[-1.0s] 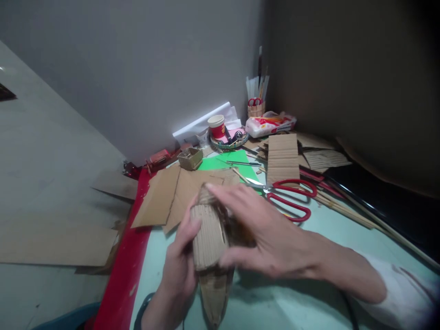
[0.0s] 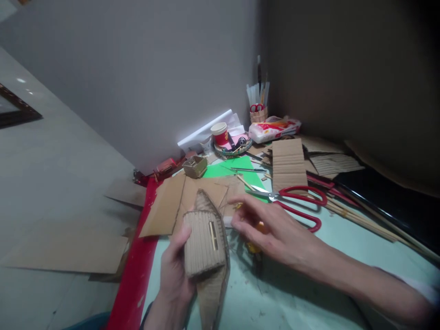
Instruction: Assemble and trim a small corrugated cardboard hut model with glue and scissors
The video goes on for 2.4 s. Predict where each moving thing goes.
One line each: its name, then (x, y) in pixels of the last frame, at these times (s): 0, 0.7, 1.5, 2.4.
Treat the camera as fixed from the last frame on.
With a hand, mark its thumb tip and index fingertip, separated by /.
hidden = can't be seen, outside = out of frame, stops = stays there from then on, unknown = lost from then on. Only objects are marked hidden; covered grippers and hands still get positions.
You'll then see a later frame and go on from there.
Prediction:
corrugated cardboard hut: (204, 243) (204, 263) (213, 252) (215, 247)
cardboard boat hull: (212, 270) (220, 279) (218, 284) (217, 284)
left hand: (192, 222)/(194, 213) (190, 237)/(202, 220) (195, 221)/(200, 221) (216, 242)/(218, 232)
right hand: (232, 222)/(225, 208) (235, 224)/(218, 211) (229, 280)/(216, 223) (235, 269)/(228, 231)

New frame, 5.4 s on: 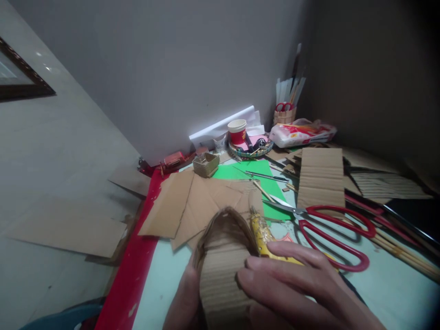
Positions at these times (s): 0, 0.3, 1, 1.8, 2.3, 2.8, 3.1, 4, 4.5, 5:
corrugated cardboard hut: hidden hidden (242, 291) (219, 243) (197, 229) (199, 223) (200, 220) (189, 211) (185, 221) (186, 217)
cardboard boat hull: hidden hidden hidden (223, 291) (204, 263) (210, 254) (211, 241) (195, 226) (195, 238) (195, 235)

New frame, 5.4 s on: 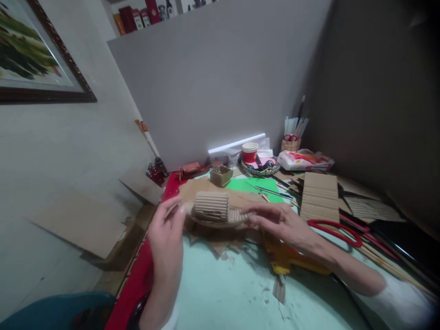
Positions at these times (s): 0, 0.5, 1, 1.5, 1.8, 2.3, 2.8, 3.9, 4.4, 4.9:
corrugated cardboard hut: (212, 206) (215, 220) (209, 219) (170, 206) (166, 208) (194, 213) (208, 223) (267, 260) (268, 263) (245, 258)
cardboard boat hull: (217, 221) (229, 230) (226, 227) (215, 221) (224, 210) (226, 203) (231, 204) (225, 211) stops
large red-handled scissors: (327, 234) (327, 234) (327, 234) (327, 234) (327, 234) (327, 234) (327, 234) (327, 234) (327, 234) (316, 229)
left hand: (185, 205)/(181, 199) (221, 224)/(211, 193) (211, 224)/(208, 201) (161, 201)/(163, 190) (148, 206)/(155, 192) (179, 211)/(182, 196) (191, 220)/(203, 206) (250, 261)/(255, 248) (254, 245)/(249, 214) unknown
right hand: (247, 217)/(239, 216) (255, 224)/(246, 224) (254, 225)/(243, 224) (249, 218)/(238, 217) (267, 220)/(254, 217) (267, 224)/(254, 219) (269, 236)/(257, 225) (272, 228)/(263, 231) (283, 225)/(269, 230) (311, 202)/(298, 214)

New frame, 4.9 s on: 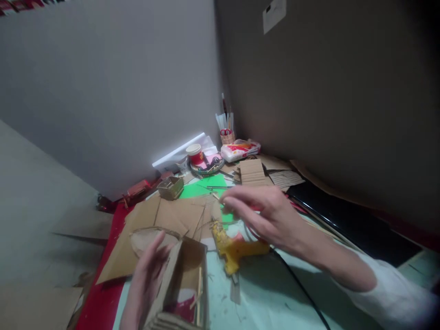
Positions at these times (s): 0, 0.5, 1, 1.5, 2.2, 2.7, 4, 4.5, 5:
corrugated cardboard hut: (178, 294) (161, 297) (150, 302) (165, 304) (166, 302) (177, 298) hidden (127, 279) (168, 273)
large red-handled scissors: (251, 216) (249, 213) (252, 223) (230, 269) (236, 275) (235, 267) (246, 212) (256, 213) (256, 213)
right hand: (226, 203)/(223, 216) (250, 218)/(253, 219) (239, 225)/(229, 206) (221, 292)/(208, 253) (233, 284)/(217, 258) (219, 276)/(228, 280) (251, 215)/(250, 219) (222, 241)/(214, 225) (190, 267)/(161, 247)

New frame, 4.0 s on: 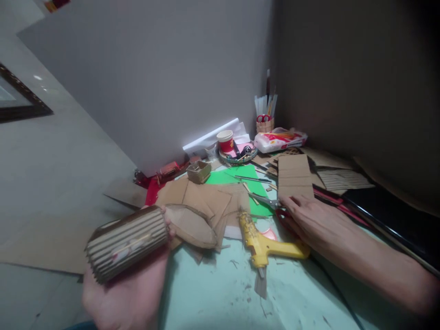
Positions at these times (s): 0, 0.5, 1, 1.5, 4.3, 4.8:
corrugated cardboard hut: hidden (165, 243) (203, 249) (181, 216) (284, 252) (265, 260)
cardboard boat hull: (191, 226) (191, 226) (191, 226) (191, 226) hidden (208, 253)
large red-handled scissors: (280, 208) (292, 212) stops
right hand: (287, 213)/(284, 216) (256, 232)/(247, 214) (223, 249)/(198, 223) (177, 223)/(183, 204) (291, 249)/(274, 232) (271, 259)/(259, 213)

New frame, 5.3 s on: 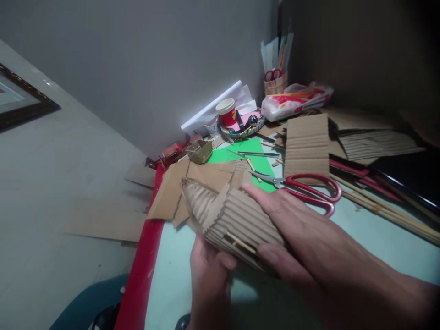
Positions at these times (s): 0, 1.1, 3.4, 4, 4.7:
corrugated cardboard hut: (242, 231) (229, 238) (232, 242) (250, 253) (237, 239)
cardboard boat hull: (206, 209) (235, 279) (239, 285) (244, 291) (226, 282)
left hand: (235, 246)/(221, 204) (220, 243)/(223, 225) (223, 269)/(217, 207) (205, 259)/(213, 260) (181, 239)/(211, 221)
right hand: (259, 238)/(240, 186) (258, 233)/(228, 203) (248, 278)/(222, 221) (273, 229)/(243, 219) (258, 286)/(234, 219)

